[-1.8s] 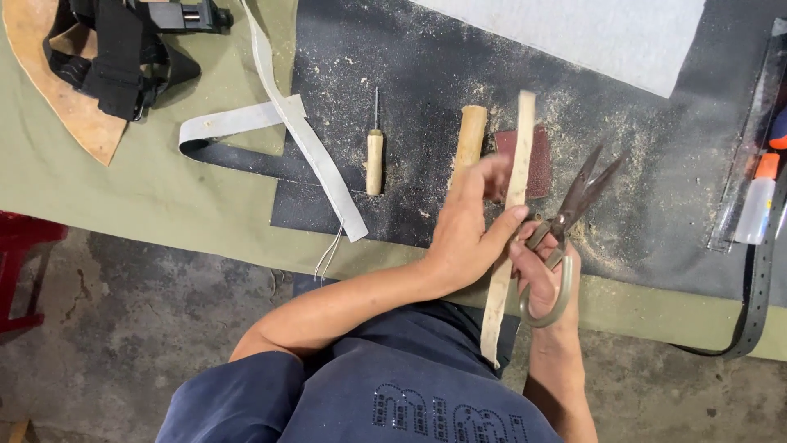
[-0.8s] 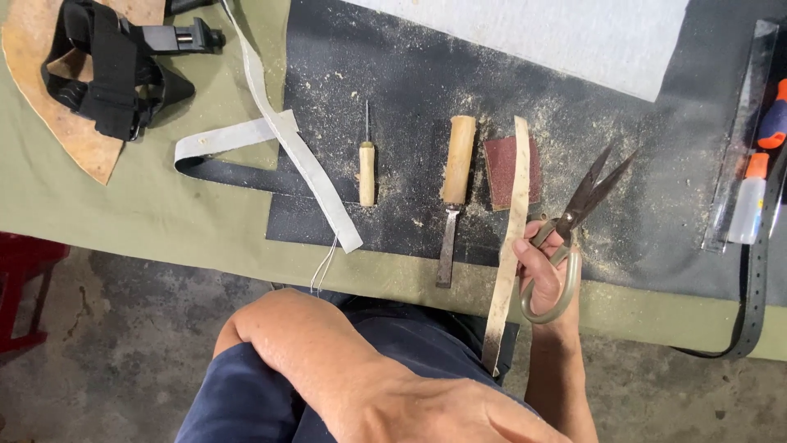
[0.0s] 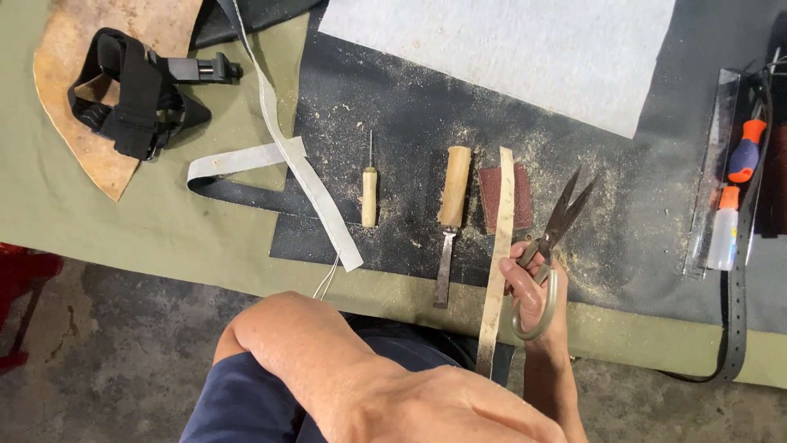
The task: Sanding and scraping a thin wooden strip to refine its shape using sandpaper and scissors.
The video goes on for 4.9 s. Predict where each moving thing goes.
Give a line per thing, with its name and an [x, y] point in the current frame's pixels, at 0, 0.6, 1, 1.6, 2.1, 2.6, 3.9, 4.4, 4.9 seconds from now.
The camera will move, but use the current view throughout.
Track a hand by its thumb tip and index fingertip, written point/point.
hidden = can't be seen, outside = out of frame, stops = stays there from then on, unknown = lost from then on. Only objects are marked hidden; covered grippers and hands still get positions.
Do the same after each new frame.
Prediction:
thin pale wooden strip: [499, 261] [498, 266] [484, 262] [498, 268] [490, 240] [493, 240] [491, 242] [491, 242] [488, 222]
large metal scissors: [544, 245] [543, 247] [522, 245] [542, 262] [533, 268] [507, 288] [504, 293] [507, 289] [515, 272]
left hand: [495, 410]/[532, 433] [499, 399]/[541, 418] [519, 388]/[569, 404] [474, 238]/[473, 211] [486, 224]/[491, 216] [486, 232]/[485, 233] [484, 237]/[483, 243] [486, 222]/[482, 246] [481, 210]/[479, 236]
right hand: [506, 258]/[511, 253] [506, 259]/[513, 254] [489, 256]/[499, 251] [499, 276]/[508, 272] [516, 292]/[497, 284] [489, 288]/[469, 290] [491, 296]/[475, 309] [493, 305]/[482, 265] [504, 297]/[479, 250]

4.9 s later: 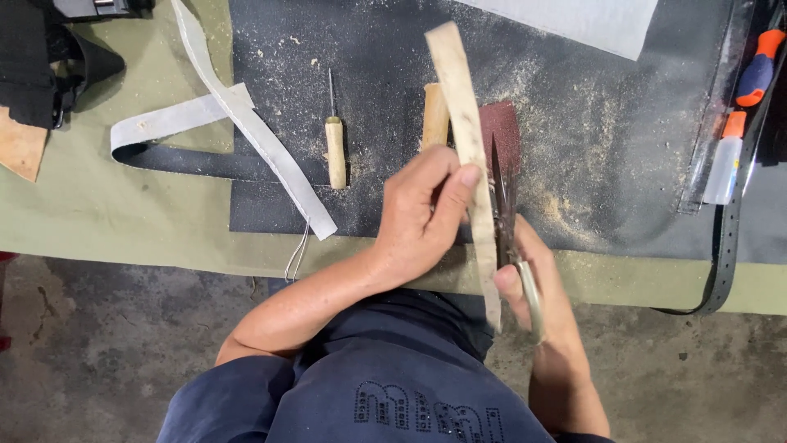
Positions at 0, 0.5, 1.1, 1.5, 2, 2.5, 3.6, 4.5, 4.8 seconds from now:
thin pale wooden strip: [476, 182] [489, 213] [488, 216] [485, 215] [485, 218] [474, 214] [452, 165] [458, 170] [467, 167]
large metal scissors: [507, 234] [508, 253] [507, 263] [505, 263] [505, 267] [495, 256] [510, 230] [530, 199] [524, 215]
left hand: [467, 168]/[465, 199] [482, 200]/[475, 231] [481, 205]/[474, 239] [478, 208]/[474, 238] [479, 209]/[472, 240] [468, 206]/[468, 234] [444, 119]/[446, 132] [450, 146]/[454, 135] [458, 176]/[463, 152]
right hand: [496, 267]/[466, 208] [499, 289]/[469, 254] [489, 289]/[473, 270] [486, 278]/[483, 286] [484, 282]/[470, 273] [476, 268]/[462, 263] [477, 253]/[479, 241] [515, 244]/[489, 207] [526, 240]/[485, 224]

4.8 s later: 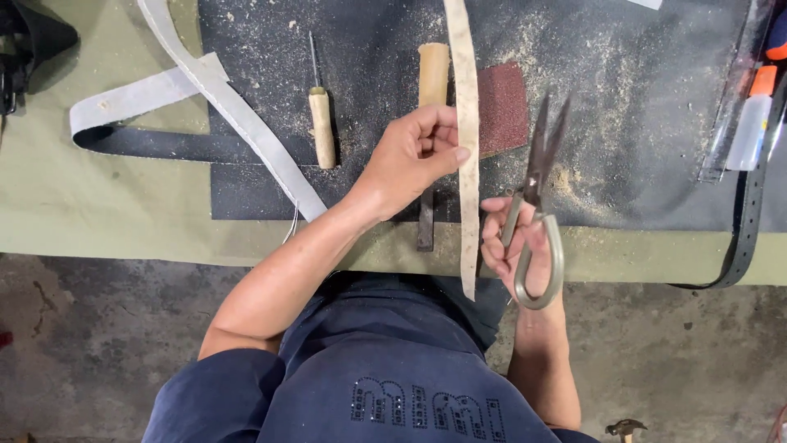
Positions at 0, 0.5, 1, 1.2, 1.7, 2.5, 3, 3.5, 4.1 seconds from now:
thin pale wooden strip: [469, 141] [474, 148] [471, 154] [468, 152] [463, 145] [497, 182] [513, 145] [475, 137] [310, 136]
large metal scissors: [532, 192] [495, 233] [489, 240] [490, 242] [504, 221] [542, 218] [547, 195] [562, 222] [573, 148]
left hand: [459, 151]/[464, 124] [468, 169]/[469, 164] [468, 183]/[462, 179] [466, 178]/[463, 175] [463, 183]/[457, 175] [408, 21]/[398, 21] [519, 165]/[521, 170] [400, 6]/[444, 5] [323, 138]/[333, 104]
right hand: [535, 219]/[489, 203] [500, 272]/[476, 252] [468, 252]/[473, 266] [477, 272]/[460, 248] [478, 246]/[476, 248] [498, 242]/[513, 248] [493, 239]/[511, 233] [510, 252]/[522, 243] [581, 178]/[513, 179]

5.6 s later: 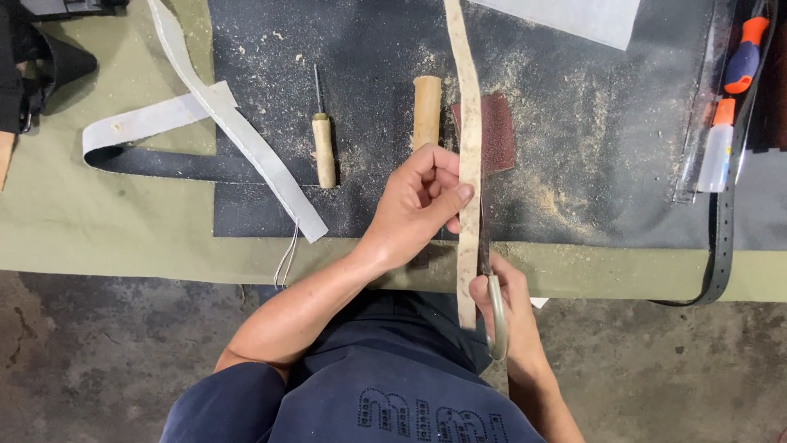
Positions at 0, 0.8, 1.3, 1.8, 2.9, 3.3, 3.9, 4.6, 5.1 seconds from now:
thin pale wooden strip: [470, 160] [493, 175] [446, 188] [450, 218] [457, 227] [451, 232] [443, 235] [453, 235] [489, 215]
large metal scissors: [486, 256] [524, 202] [481, 244] [478, 264] [474, 271] [471, 271] [476, 272] [498, 268] [530, 231]
left hand: [471, 190]/[463, 185] [471, 253]/[475, 229] [451, 185]/[448, 189] [448, 202]/[433, 214] [457, 212]/[437, 224] [442, 212]/[437, 224] [447, 213]/[439, 223] [406, 179]/[413, 173] unknown
right hand: [477, 279]/[453, 276] [497, 223]/[486, 228] [443, 263]/[454, 262] [479, 300]/[439, 244] [463, 288]/[446, 284] [453, 280]/[447, 292] [452, 291]/[446, 263] [458, 287]/[468, 289] [479, 251]/[491, 247]

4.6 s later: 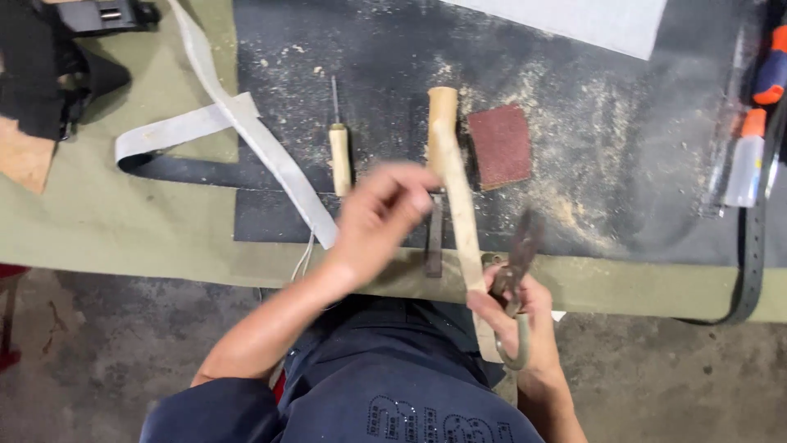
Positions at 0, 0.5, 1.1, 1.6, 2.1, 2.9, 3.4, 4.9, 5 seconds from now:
thin pale wooden strip: [466, 244] [502, 225] [541, 190] [583, 235] [455, 268] [437, 278] [450, 259] [466, 220] [463, 218]
large metal scissors: [512, 278] [544, 242] [590, 220] [708, 222] [620, 257] [575, 272] [512, 237] [475, 293] [474, 290]
right hand: [470, 297]/[481, 299] [492, 260]/[504, 257] [533, 232]/[545, 237] [636, 218]/[626, 234] [573, 255]/[564, 260] [535, 280]/[530, 267] [455, 259]/[475, 242] [459, 312]/[445, 284] [458, 308]/[446, 285]

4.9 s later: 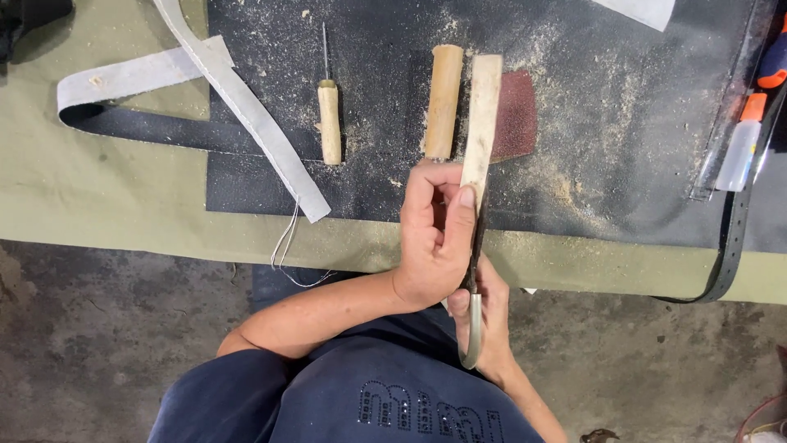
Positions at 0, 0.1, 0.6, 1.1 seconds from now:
large metal scissors: [475, 273] [473, 271] [478, 265] [487, 260]
right hand: [460, 294]/[441, 263] [459, 289]/[442, 264] [467, 283]/[445, 254] [481, 300]/[450, 268]

